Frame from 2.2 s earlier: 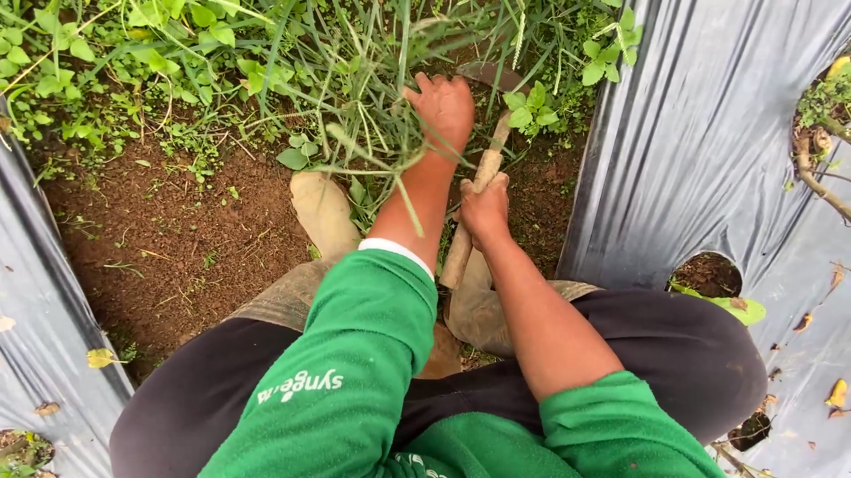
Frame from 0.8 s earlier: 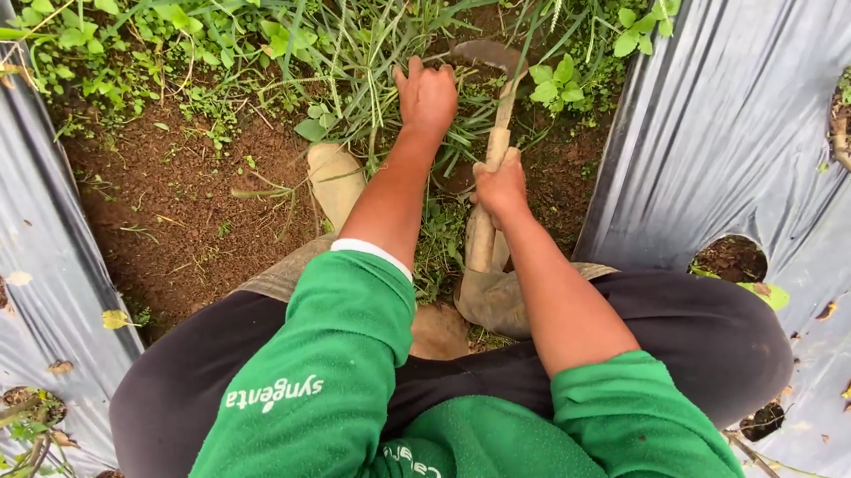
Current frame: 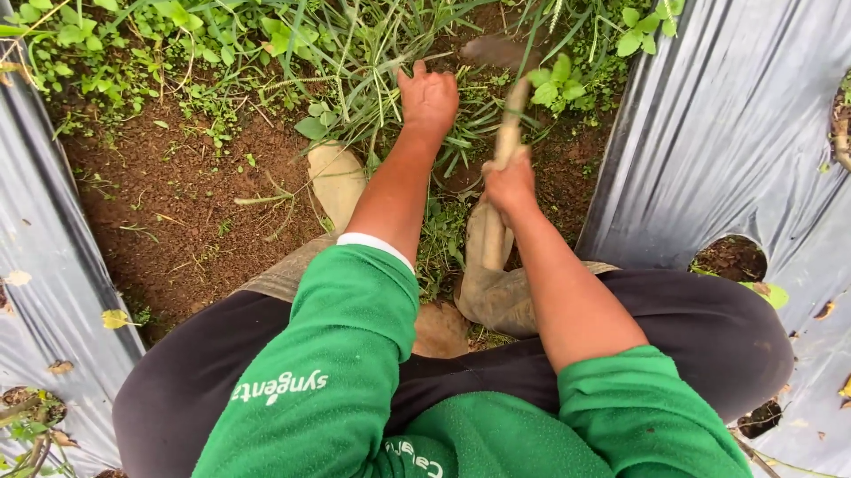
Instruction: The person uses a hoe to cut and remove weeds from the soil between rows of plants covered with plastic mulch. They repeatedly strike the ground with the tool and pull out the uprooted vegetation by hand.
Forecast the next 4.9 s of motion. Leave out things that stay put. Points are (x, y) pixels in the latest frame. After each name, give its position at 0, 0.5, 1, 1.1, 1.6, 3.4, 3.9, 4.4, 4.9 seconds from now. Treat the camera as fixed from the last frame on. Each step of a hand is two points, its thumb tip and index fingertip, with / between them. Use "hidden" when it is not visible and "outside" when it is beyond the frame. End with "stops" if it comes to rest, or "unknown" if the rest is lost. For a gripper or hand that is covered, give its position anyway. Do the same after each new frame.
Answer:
wooden-handled hand hoe: (508, 139) (510, 140) (527, 142) (525, 145) (506, 173) (513, 184) (484, 198) (504, 184) (495, 190)
bunch of long grassy weeds: (392, 82) (394, 85) (400, 92) (404, 82) (418, 91) (415, 98) (417, 101) (413, 95) (414, 105)
left hand: (445, 90)/(445, 102) (440, 98)/(447, 102) (437, 104)/(444, 86) (469, 108)/(460, 83) (498, 110)/(483, 105) (431, 134)/(428, 129) (433, 139)/(429, 131) (375, 119)/(390, 116) (416, 154)/(424, 117)
right hand: (491, 165)/(505, 156) (489, 166)/(503, 158) (505, 159)/(517, 156) (504, 165)/(515, 162) (487, 188)/(500, 186) (490, 209)/(502, 204) (475, 223)/(492, 204) (483, 211)/(496, 201) (480, 212)/(495, 200)

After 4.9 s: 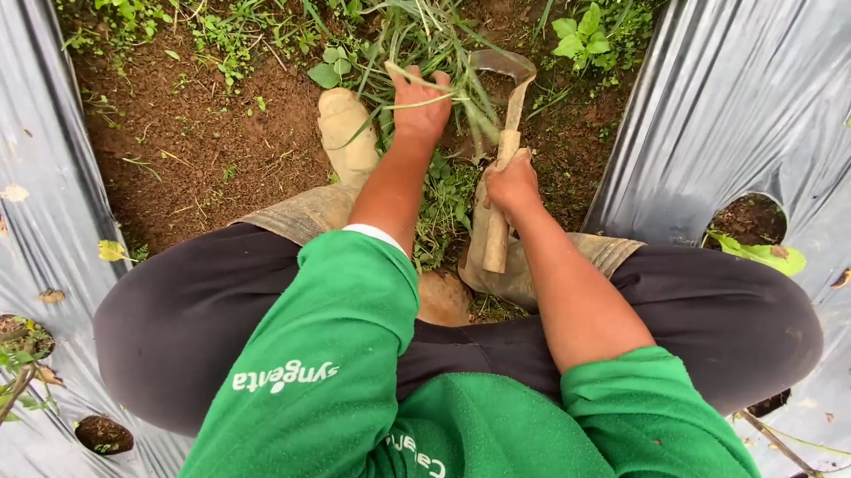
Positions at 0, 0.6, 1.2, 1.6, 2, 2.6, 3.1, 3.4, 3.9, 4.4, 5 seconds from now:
wooden-handled hand hoe: (508, 147) (520, 136) (529, 114) (497, 106) (474, 116) (482, 104) (511, 77) (512, 78) (472, 104) (470, 108) (477, 91)
bunch of long grassy weeds: (429, 60) (432, 37) (468, 41) (452, 6) (462, 13) (405, 58) (389, 71) (387, 69) (389, 74) (387, 80) (391, 68)
left hand: (429, 112)/(439, 74) (421, 67)/(432, 55) (505, 81)/(524, 58) (458, 39)/(513, 32) (515, 13)/outside (470, 60)/(413, 17) (404, 66)/(399, 56) (402, 69)/(403, 50) (407, 68)/(394, 71) (401, 75)/(399, 67) (405, 68)/(402, 45)
right hand: (491, 170)/(507, 159) (496, 168)/(510, 158) (503, 134)/(512, 134) (476, 127)/(489, 123) (453, 133)/(485, 117) (463, 122)/(471, 123) (481, 101)/(490, 95) (481, 104)/(493, 100) (459, 122)/(470, 118) (455, 122)/(466, 121) (462, 114)/(469, 107)

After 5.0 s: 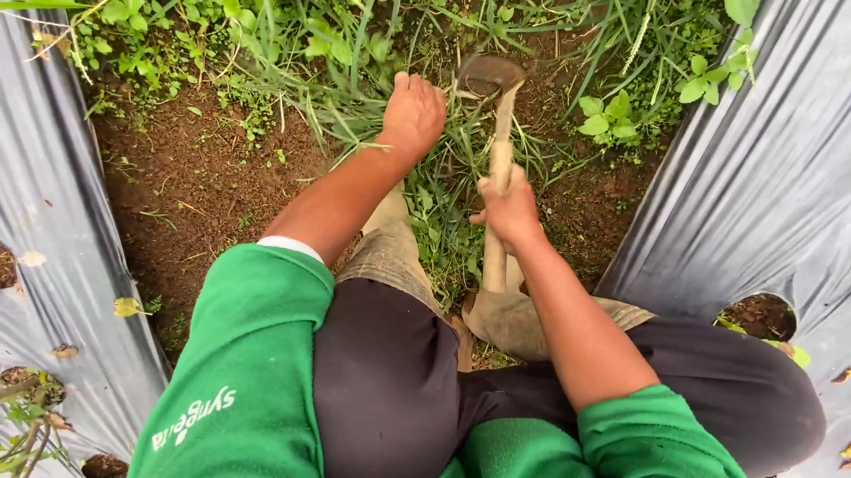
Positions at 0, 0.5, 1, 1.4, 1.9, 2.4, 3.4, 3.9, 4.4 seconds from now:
wooden-handled hand hoe: (501, 161) (498, 168) (514, 168) (509, 165) (486, 179) (487, 178) (545, 148) (521, 153) (551, 150)
bunch of long grassy weeds: (412, 119) (409, 124) (403, 130) (407, 127) (407, 133) (402, 134) (405, 143) stops
left hand: (426, 121)/(425, 97) (425, 119)/(419, 118) (457, 128)/(425, 103) (422, 139)/(418, 108) (420, 127)/(414, 126) (417, 129)/(407, 124) (427, 153)/(424, 135) (421, 146)/(419, 138) (424, 141)/(416, 138)
right hand: (485, 183)/(492, 173) (483, 185)/(492, 180) (491, 186)/(496, 182) (488, 186)/(498, 178) (474, 196)/(486, 187) (477, 194)/(490, 183) (512, 173)/(527, 163) (500, 181)/(515, 168) (517, 174)/(534, 163)

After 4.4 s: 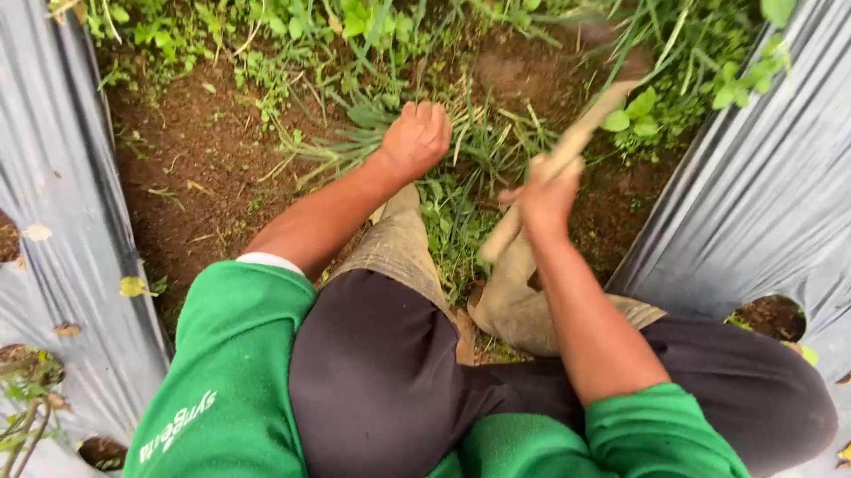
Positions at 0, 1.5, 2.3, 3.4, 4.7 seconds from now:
wooden-handled hand hoe: (566, 147) (536, 157) (523, 203) (536, 127) (514, 160)
bunch of long grassy weeds: (410, 138) (413, 168) (435, 175) (432, 175) (439, 186)
left hand: (435, 135)/(427, 132) (434, 166)/(433, 166) (460, 197)/(464, 172) (448, 161)/(447, 146) (447, 154)/(458, 141)
right hand: (532, 170)/(549, 160) (507, 181)/(525, 165) (509, 220)/(517, 213) (513, 134)/(525, 139) (502, 183)/(511, 173)

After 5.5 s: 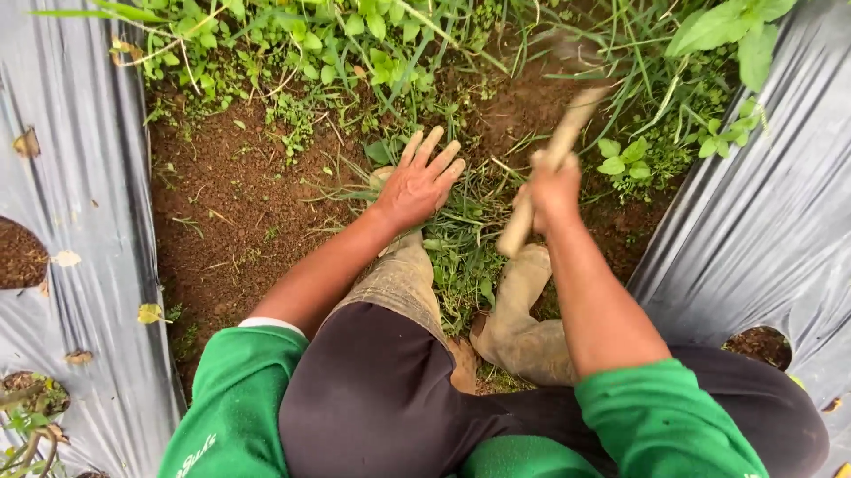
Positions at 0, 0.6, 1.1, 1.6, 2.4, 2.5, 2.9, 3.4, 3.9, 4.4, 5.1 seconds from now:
wooden-handled hand hoe: (560, 143) (498, 155) (484, 168) (504, 161) (461, 160) (479, 148) (442, 167) (447, 130) (477, 81) (434, 110) (447, 136)
left hand: (445, 184)/(460, 167) (445, 189)/(458, 173) (438, 192)/(453, 173) (430, 202)/(446, 181) (418, 205)/(431, 184) (414, 206)/(427, 186) (405, 206)/(415, 184) (399, 205)/(409, 184) (399, 201)/(408, 179) (406, 189)/(416, 167) (407, 190)/(418, 165)
right hand: (530, 165)/(538, 162) (497, 174)/(509, 159) (484, 192)/(489, 171) (509, 198)/(508, 170) (476, 193)/(472, 166) (484, 187)/(481, 159) (452, 202)/(453, 178) (451, 171)/(454, 150) (458, 116)/(467, 107) (433, 132)/(437, 116) (475, 167)/(470, 141)

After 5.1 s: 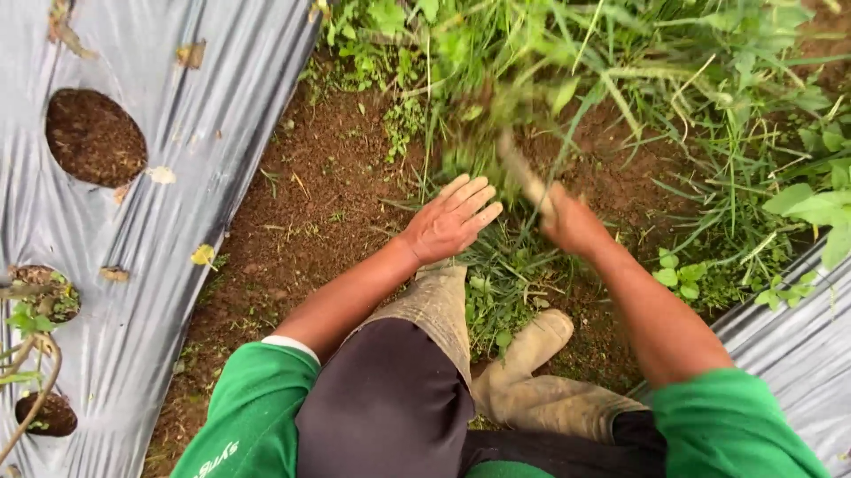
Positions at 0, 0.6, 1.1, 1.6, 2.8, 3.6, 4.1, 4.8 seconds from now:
wooden-handled hand hoe: (532, 186) (552, 170) (576, 142) (539, 119) (561, 111) (583, 75) (585, 53) (520, 108)
left hand: (482, 221)/(508, 205) (483, 188)/(513, 169) (482, 221)/(496, 195) (479, 202)/(500, 181) (472, 201)/(501, 181) (469, 196)/(496, 174) (469, 188)/(499, 169) (457, 181)/(489, 159)
right hand: (547, 224)/(550, 199) (544, 205)/(555, 189) (546, 164)/(554, 157) (526, 147)/(534, 135) (540, 150)/(544, 131) (553, 109)/(561, 103) (552, 90)/(557, 87) (533, 146)/(531, 125)

